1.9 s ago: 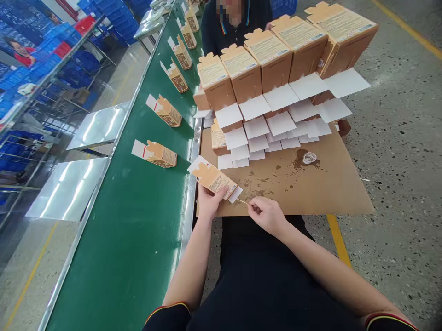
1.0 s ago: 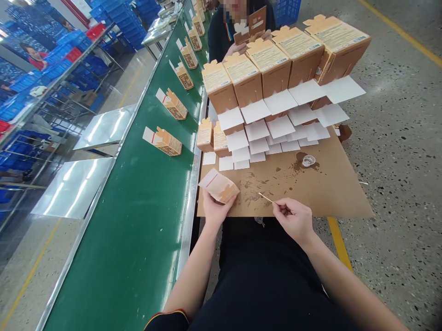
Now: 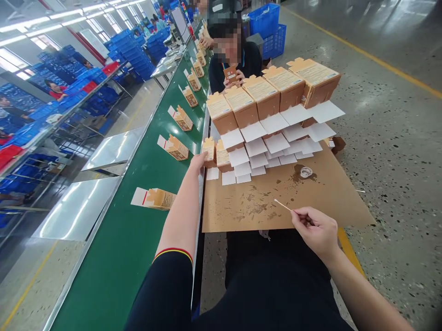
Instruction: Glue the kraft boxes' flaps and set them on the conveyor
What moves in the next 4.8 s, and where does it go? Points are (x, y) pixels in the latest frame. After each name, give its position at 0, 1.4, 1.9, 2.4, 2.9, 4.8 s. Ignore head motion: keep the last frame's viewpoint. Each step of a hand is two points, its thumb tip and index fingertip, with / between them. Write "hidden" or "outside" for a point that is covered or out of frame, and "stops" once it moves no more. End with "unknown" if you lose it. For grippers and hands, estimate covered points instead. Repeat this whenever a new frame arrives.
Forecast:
cotton glue swab: (284, 206) (262, 204) (273, 213) (282, 204) (289, 203) (269, 212)
small kraft box: (209, 150) (228, 199) (212, 200) (179, 156) stops
small kraft box: hidden (208, 150) (208, 150) (208, 150) (209, 148) (218, 202)
left hand: (208, 151)/(204, 152) (239, 211)/(221, 200) (219, 207)/(198, 198) (176, 219)/(157, 223) (210, 150)/(205, 150) (228, 210)/(206, 202)
right hand: (292, 211)/(292, 218) (268, 209)/(270, 217) (283, 217)/(283, 227) (291, 208)/(291, 216) (299, 210)/(299, 218) (278, 217)/(278, 225)

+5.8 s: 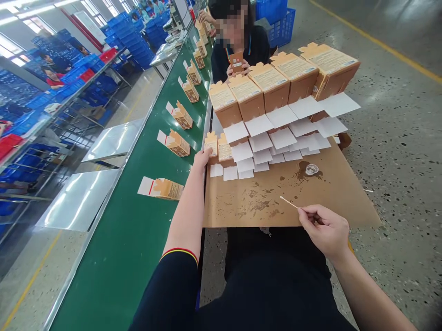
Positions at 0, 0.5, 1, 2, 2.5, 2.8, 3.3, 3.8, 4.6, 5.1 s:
cotton glue swab: (289, 202) (280, 210) (254, 221) (277, 209) (289, 201) (319, 177) (317, 173) (248, 212) (269, 203) (270, 202)
small kraft box: (211, 146) (214, 194) (220, 192) (219, 200) (165, 187) stops
small kraft box: hidden hidden (210, 149) (210, 149) (210, 149) (210, 149) (192, 167) (218, 188) (228, 196) (164, 199)
left hand: (212, 146)/(208, 147) (219, 197)/(212, 188) (229, 199)/(217, 191) (226, 204)/(201, 201) (180, 210)/(159, 212) (195, 163)/(189, 161) (194, 171)/(190, 167) (225, 197)/(213, 187) (238, 207)/(220, 198) (177, 204)/(152, 208)
right hand: (300, 208)/(299, 216) (289, 215)/(291, 222) (261, 222)/(263, 233) (287, 213)/(286, 223) (298, 207)/(297, 215) (320, 182)/(324, 191) (318, 175)/(324, 183) (255, 214)/(257, 224) (277, 208)/(276, 216) (277, 206)/(278, 214)

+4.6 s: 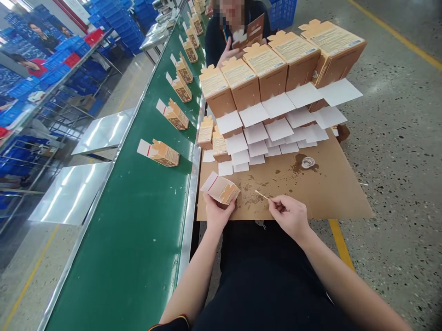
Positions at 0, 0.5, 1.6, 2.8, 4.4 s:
cotton glue swab: (264, 196) (265, 195) (274, 203) (275, 197) (296, 198)
small kraft box: (222, 189) (156, 194) (170, 101) stops
small kraft box: (205, 132) (205, 132) (199, 178) (232, 190) (160, 143)
left hand: (234, 200)/(215, 192) (172, 198)/(147, 202) (206, 181)/(200, 171) (245, 198)/(225, 188) unknown
right hand: (271, 201)/(270, 209) (272, 199)/(273, 207) (283, 208)/(282, 216) (281, 202)/(282, 210) (306, 204)/(304, 212)

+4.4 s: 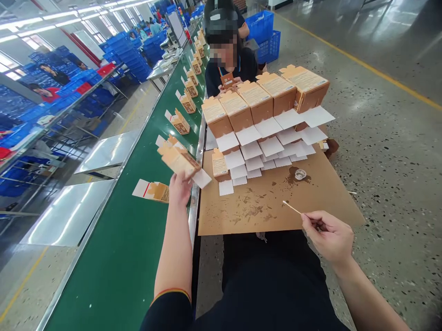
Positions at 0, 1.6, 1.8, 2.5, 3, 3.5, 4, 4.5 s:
cotton glue swab: (293, 209) (273, 209) (272, 206) (307, 177) (294, 199) (245, 229) (261, 214) (264, 215)
small kraft box: hidden (187, 209) (156, 206) (162, 190) stops
small kraft box: hidden (204, 159) (204, 159) (201, 177) (198, 196) (214, 201) (225, 211) (205, 211)
right hand: (303, 214)/(302, 223) (281, 214)/(282, 223) (281, 210)/(281, 218) (304, 177)/(314, 185) (301, 206)/(299, 210) (252, 230)/(255, 241) (270, 218)/(270, 227) (273, 219)/(273, 229)

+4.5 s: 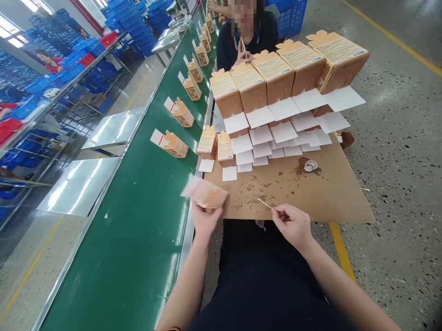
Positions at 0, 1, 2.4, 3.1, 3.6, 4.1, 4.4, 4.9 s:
cotton glue swab: (266, 204) (307, 188) (255, 204) (273, 200) (289, 190) (319, 176) (318, 171) (277, 191)
small kraft box: (207, 194) (183, 94) stops
small kraft box: (207, 143) (208, 140) (218, 183) (209, 191) (157, 177) stops
small kraft box: hidden hidden (206, 144) (206, 144) (206, 144) (206, 143) (190, 168) (212, 185)
left hand: (219, 204)/(201, 194) (208, 143)/(203, 145) (230, 193)/(216, 185) (220, 198)/(199, 195) (171, 201)/(146, 207) (206, 146)/(203, 148) (193, 178)/(191, 171) (228, 196)/(215, 185)
right hand: (274, 209)/(274, 218) (315, 194)/(313, 201) (262, 207)/(263, 215) (282, 205)/(281, 214) (297, 195)/(298, 202) (325, 182)/(325, 188) (316, 171)/(323, 182) (285, 197)/(285, 203)

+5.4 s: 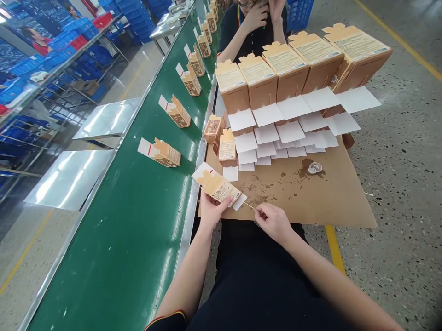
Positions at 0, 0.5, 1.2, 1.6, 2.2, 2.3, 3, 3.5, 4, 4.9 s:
cotton glue swab: (250, 207) (270, 201) (287, 192) (312, 192) (326, 180) (331, 173) (322, 172) (245, 213) (267, 200) (291, 193)
small kraft box: (218, 187) (230, 194) (154, 192) (149, 171) stops
small kraft box: (213, 129) (213, 129) (213, 129) (212, 128) (172, 146) (188, 187) (211, 192) (215, 188) (230, 196) (155, 183)
left hand: (231, 197)/(214, 185) (240, 205)/(227, 195) (168, 200)/(143, 205) (210, 131)/(200, 129) (172, 158)/(181, 150) (169, 193)/(184, 178) (207, 197)/(203, 183) (218, 192)/(209, 182) (238, 204)/(217, 191) (167, 198)/(143, 204)
right hand: (257, 210)/(258, 219) (278, 207)/(277, 216) (296, 199)/(296, 205) (322, 201)/(319, 207) (335, 189)/(331, 196) (337, 179)/(334, 187) (323, 175)/(327, 183) (250, 216)/(253, 224) (274, 205)/(273, 212) (298, 199)/(298, 206)

